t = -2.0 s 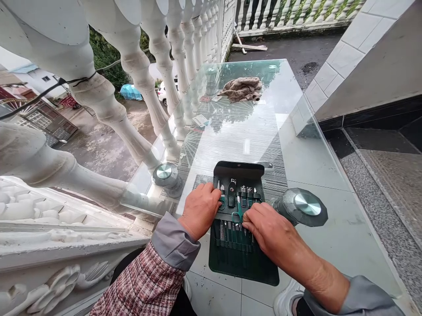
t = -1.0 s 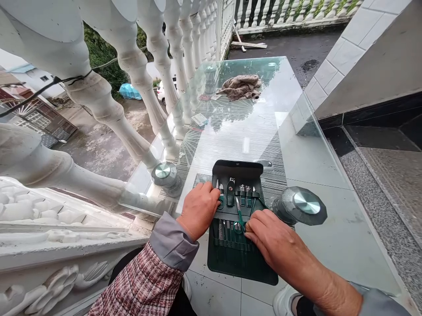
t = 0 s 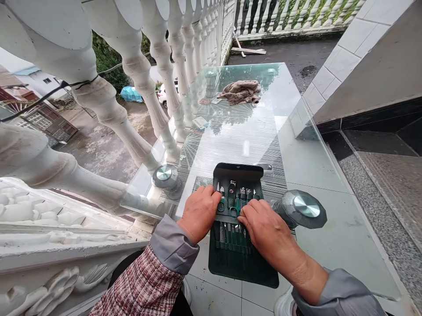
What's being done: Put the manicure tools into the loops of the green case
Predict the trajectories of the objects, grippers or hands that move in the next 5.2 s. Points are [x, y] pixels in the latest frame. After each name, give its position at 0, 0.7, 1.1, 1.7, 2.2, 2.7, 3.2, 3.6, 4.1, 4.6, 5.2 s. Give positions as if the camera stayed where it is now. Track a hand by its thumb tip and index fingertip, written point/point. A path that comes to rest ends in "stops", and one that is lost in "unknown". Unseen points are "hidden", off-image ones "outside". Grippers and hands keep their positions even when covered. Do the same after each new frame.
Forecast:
small green scissors: [237, 208] [238, 204] [238, 203] [237, 205] [248, 220] [283, 200] [278, 196] stops
dark green cuticle nipper: [255, 196] [255, 196] [255, 196] [255, 196] [255, 196] [255, 196] [255, 196] [255, 196] [259, 204] [259, 208] [292, 208]
left hand: [215, 201]/[216, 204] [214, 202]/[216, 206] [214, 202]/[216, 205] [214, 201]/[215, 205] [213, 200]/[215, 204] [219, 193]/[222, 195] [220, 196]/[221, 202] [220, 198]/[222, 201] stops
right hand: [241, 214]/[246, 223] [241, 209]/[246, 218] [242, 206]/[247, 213] [241, 212]/[245, 221] [261, 225]/[266, 238] [292, 206]/[294, 216] [286, 203]/[286, 210] [269, 208]/[271, 212] [273, 213]/[270, 215] [275, 216]/[272, 221] [306, 222]/[303, 224]

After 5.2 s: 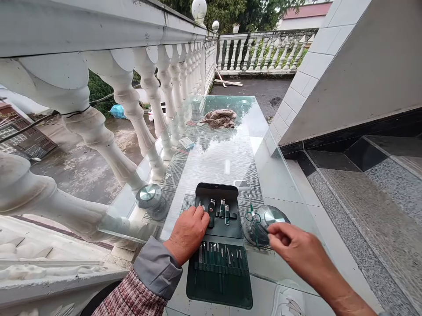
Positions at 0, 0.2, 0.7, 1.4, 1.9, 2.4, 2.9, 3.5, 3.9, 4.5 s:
dark green cuticle nipper: [257, 224] [272, 217] [263, 214] stops
small nail clipper: [227, 213] [227, 213] [227, 213] [223, 207] [263, 214] [264, 212] stops
small nail clipper: [222, 208] [222, 208] [222, 208] [222, 208] [222, 208] [222, 208] [220, 203] [251, 209] [257, 208] [263, 202]
right hand: [272, 236]/[271, 239] [285, 226]/[283, 228] [238, 212]/[236, 209] [229, 198]/[227, 199] [265, 204]/[263, 206] [246, 201]/[246, 204] [220, 201]/[218, 197] [253, 207]/[251, 206] [261, 208]/[254, 203] [268, 200]/[265, 197]

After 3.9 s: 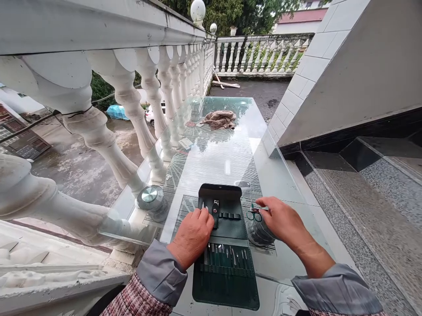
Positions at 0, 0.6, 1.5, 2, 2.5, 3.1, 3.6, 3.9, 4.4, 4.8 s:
small nail clipper: [261, 208] [267, 202] [269, 218] [267, 212] [264, 213] [267, 219] stops
large nail clipper: [216, 212] [216, 212] [216, 212] [216, 212] [216, 212] [217, 215] [217, 211] [238, 194] [249, 211] [256, 207]
right hand: [265, 208]/[257, 204] [273, 200]/[269, 198] [280, 221]/[267, 214] [268, 222]/[265, 222] [269, 219]/[265, 215] [225, 205]/[212, 203] [226, 201]/[214, 199] [247, 189]/[241, 185] [251, 202]/[244, 200] [255, 206]/[249, 202]

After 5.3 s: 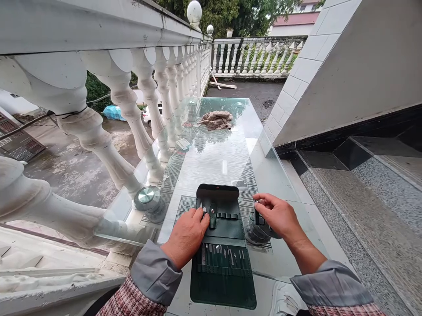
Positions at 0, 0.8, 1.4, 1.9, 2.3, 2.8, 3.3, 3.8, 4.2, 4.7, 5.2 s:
large nail clipper: [256, 213] [249, 210] [248, 211] [252, 212] [255, 214] stops
small green scissors: hidden [202, 222] [202, 222] [202, 222] [201, 223] [201, 227] [201, 229] [202, 229] [202, 230] [202, 229] [203, 233]
left hand: [201, 225]/[205, 221] [194, 218]/[199, 213] [194, 219]/[200, 211] [193, 219]/[193, 221] [195, 226]/[194, 225] [193, 229]/[194, 232] [192, 233]/[194, 236] [196, 235]/[196, 238] [196, 233]/[195, 237] [194, 230]/[195, 235] [195, 235]/[197, 239]
right hand: [257, 203]/[252, 199] [268, 207]/[263, 206] [258, 219]/[250, 210] [244, 217]/[238, 212] [211, 232]/[205, 235] [209, 235]/[208, 240] [206, 239]/[208, 243] [208, 236]/[210, 243] [209, 237]/[208, 242] [212, 237]/[210, 244] [210, 239]/[212, 249]

